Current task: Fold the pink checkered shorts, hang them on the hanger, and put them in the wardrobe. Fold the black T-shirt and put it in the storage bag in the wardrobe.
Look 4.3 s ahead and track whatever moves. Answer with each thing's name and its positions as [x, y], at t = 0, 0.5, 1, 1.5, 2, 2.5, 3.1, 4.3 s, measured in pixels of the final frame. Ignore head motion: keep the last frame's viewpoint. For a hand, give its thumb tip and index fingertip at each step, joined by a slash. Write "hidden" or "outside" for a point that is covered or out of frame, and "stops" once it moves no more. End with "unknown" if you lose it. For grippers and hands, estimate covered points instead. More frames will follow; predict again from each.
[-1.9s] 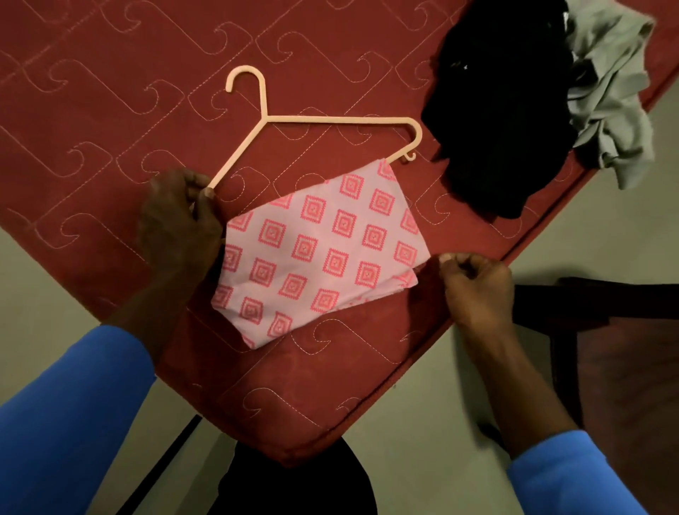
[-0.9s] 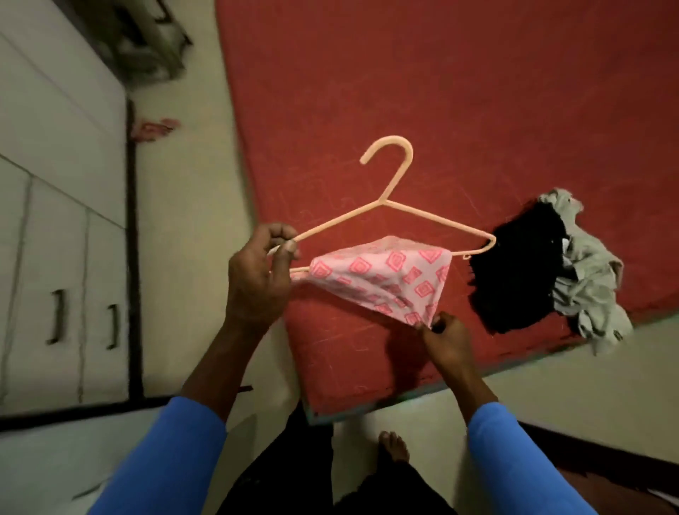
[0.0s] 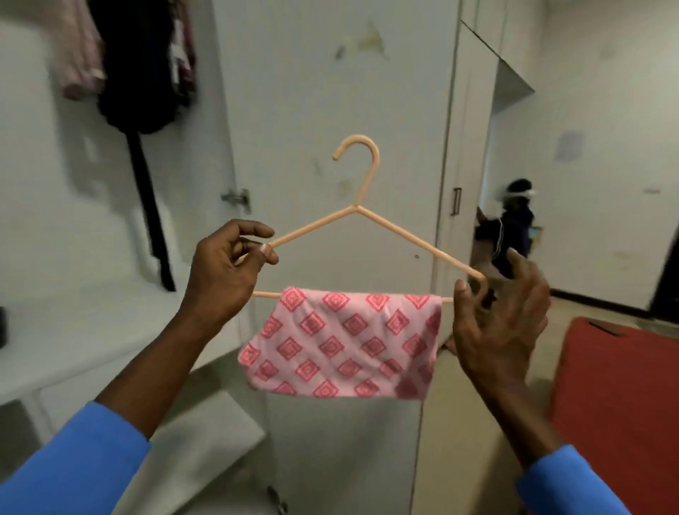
peach plastic hanger: [356, 209] [67, 94] outside outside outside outside outside hidden
pink checkered shorts: [345, 344] [99, 265] [48, 172] [12, 59] outside [23, 26] outside hidden
left hand: [265, 247]/[271, 235] outside [112, 100]/[98, 89] [81, 44]/outside outside [77, 41]/outside [95, 104]/[59, 62] outside
right hand: [467, 285]/[506, 258] [228, 168]/[233, 193] [91, 32]/[107, 52] outside outside outside [84, 73]/[87, 31] outside

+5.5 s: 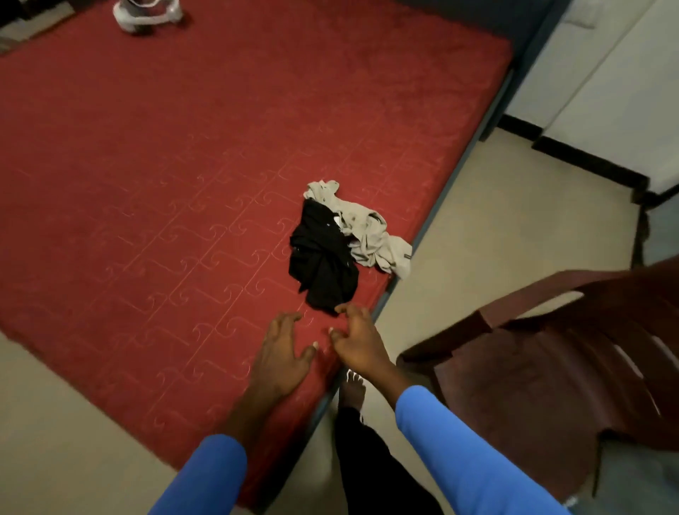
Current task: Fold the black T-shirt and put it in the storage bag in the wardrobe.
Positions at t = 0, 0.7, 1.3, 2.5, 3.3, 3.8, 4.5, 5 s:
black T-shirt: [323, 258] [309, 248] [236, 294] [111, 321] [137, 461] [134, 469] [181, 491] [296, 494]
left hand: [316, 348]/[303, 320] [313, 277]/[292, 263] [183, 277]/[193, 234] outside outside outside outside [109, 458]/[168, 407]
right hand: [332, 331]/[335, 309] [320, 261]/[312, 256] [252, 228]/[234, 231] [166, 208]/[110, 207] outside [169, 490]/[181, 488] [227, 408]/[236, 402] [193, 472]/[204, 419]

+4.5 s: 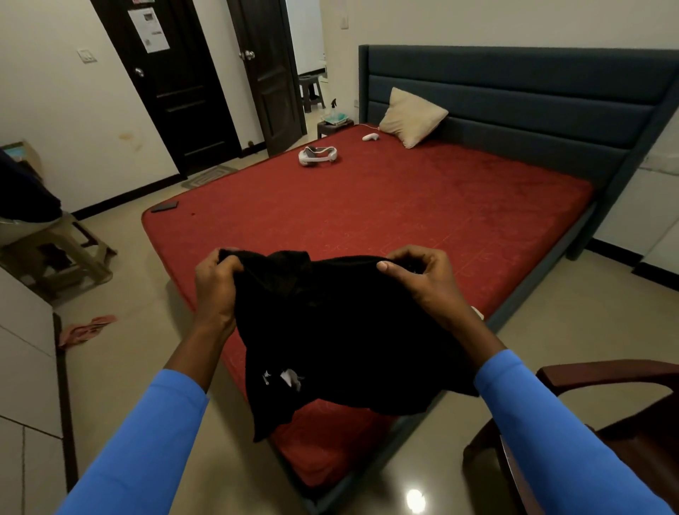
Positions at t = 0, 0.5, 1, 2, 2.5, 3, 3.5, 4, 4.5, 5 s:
black T-shirt: [334, 334] [386, 356] [341, 328] [345, 343] [324, 343] [328, 338] [320, 340] [366, 315] [359, 322] [391, 307]
left hand: [240, 265]/[241, 262] [348, 261]/[355, 269] [311, 236]/[315, 240] [297, 265]/[301, 272] [298, 270]/[303, 276] [294, 271]/[298, 277] [289, 264]/[293, 268] [293, 308]/[298, 306] [292, 296]/[308, 270] [286, 268]/[290, 260]
right hand: [381, 265]/[383, 266] [370, 274]/[370, 271] [401, 297]/[406, 295] [401, 263]/[406, 261] [405, 264]/[412, 268] [404, 261]/[396, 249] [392, 276]/[385, 273] [444, 204]/[436, 192] [479, 191]/[469, 179] [491, 201]/[483, 189]

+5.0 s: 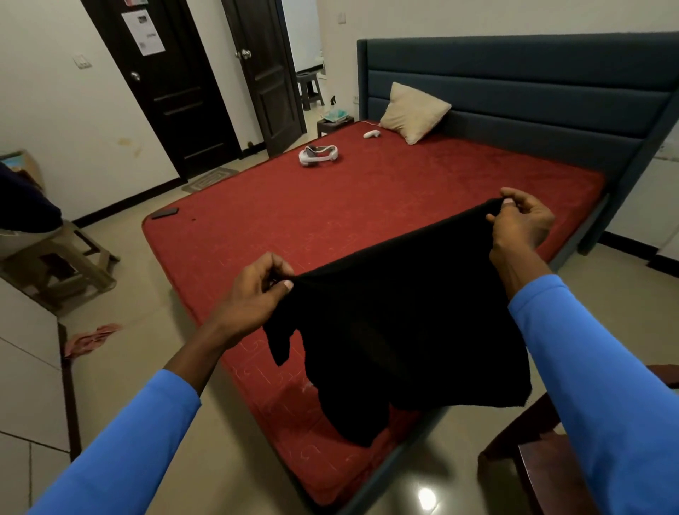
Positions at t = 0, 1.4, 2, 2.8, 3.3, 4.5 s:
black T-shirt: [403, 324] [428, 403] [315, 360] [314, 358] [321, 361] [333, 375]
left hand: [288, 284]/[292, 276] [324, 350]/[326, 354] [252, 323]/[251, 324] [270, 326]/[265, 313] [346, 424]/[331, 414] [348, 466]/[336, 454]
right hand: [509, 205]/[500, 191] [517, 268]/[519, 266] [365, 281]/[364, 279] [335, 288]/[343, 282] [391, 363]/[410, 355] [435, 397]/[439, 391]

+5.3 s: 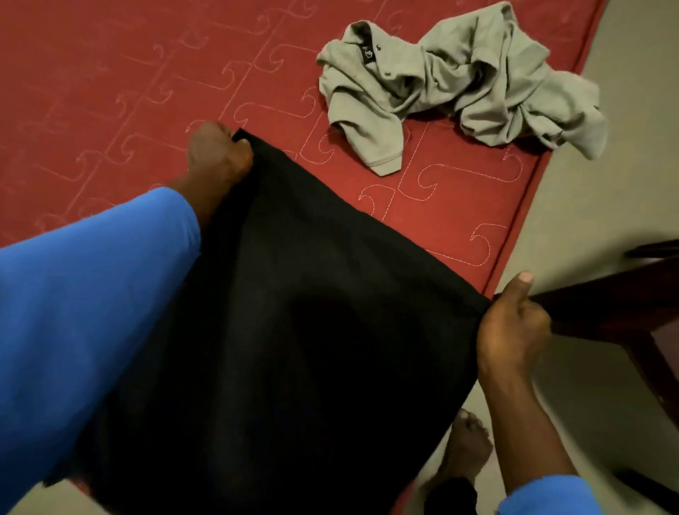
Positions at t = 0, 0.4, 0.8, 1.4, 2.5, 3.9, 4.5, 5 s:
black T-shirt: [286, 350] [263, 334] [243, 342] [227, 349] [286, 400] [276, 391] [273, 384] [282, 402]
left hand: [241, 139]/[231, 146] [244, 136]/[237, 127] [182, 200]/[166, 188] [107, 279]/[85, 295] [160, 420]/[169, 368] [156, 326]/[156, 332] [148, 323]/[141, 333] [240, 419]/[262, 370]
right hand: [536, 275]/[491, 317] [499, 261]/[502, 262] [276, 218]/[285, 195] [232, 116]/[235, 124] [343, 188]/[323, 178] [266, 163]/[290, 160] [288, 155]/[290, 136] [260, 246]/[269, 187]

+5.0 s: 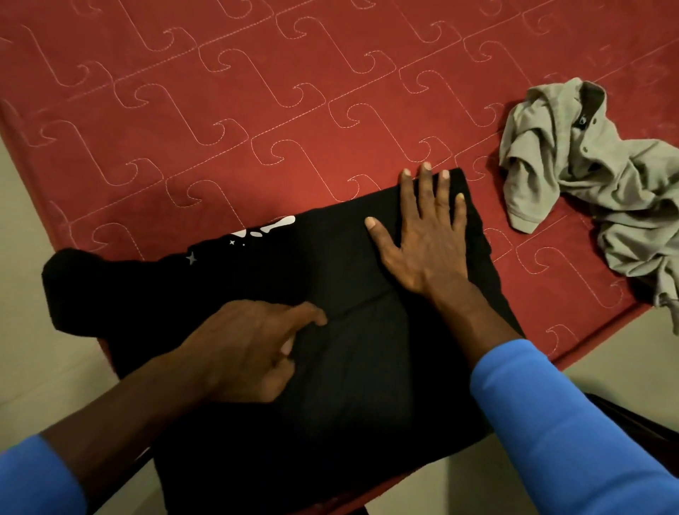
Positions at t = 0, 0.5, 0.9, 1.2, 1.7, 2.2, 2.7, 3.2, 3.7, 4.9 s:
black T-shirt: [308, 356] [313, 360] [317, 352] [326, 343] [293, 363] [302, 369] [307, 367] [312, 353] [303, 364] [293, 362]
left hand: [288, 356]/[320, 324] [350, 284]/[329, 221] [253, 266]/[213, 210] [96, 320]/[42, 288] [12, 323]/[30, 329] [133, 314]/[95, 306] [147, 318]/[132, 313] [80, 344]/[53, 336] [23, 306]/outside [1, 289]/[47, 298]
right hand: [377, 214]/[416, 168] [394, 211]/[436, 168] [341, 244]/[376, 196] [179, 318]/[187, 261] [163, 362]/[179, 271] [192, 311]/[184, 271] [188, 318]/[187, 272] [171, 342]/[181, 274] [173, 340]/[183, 272] [172, 356]/[170, 287]

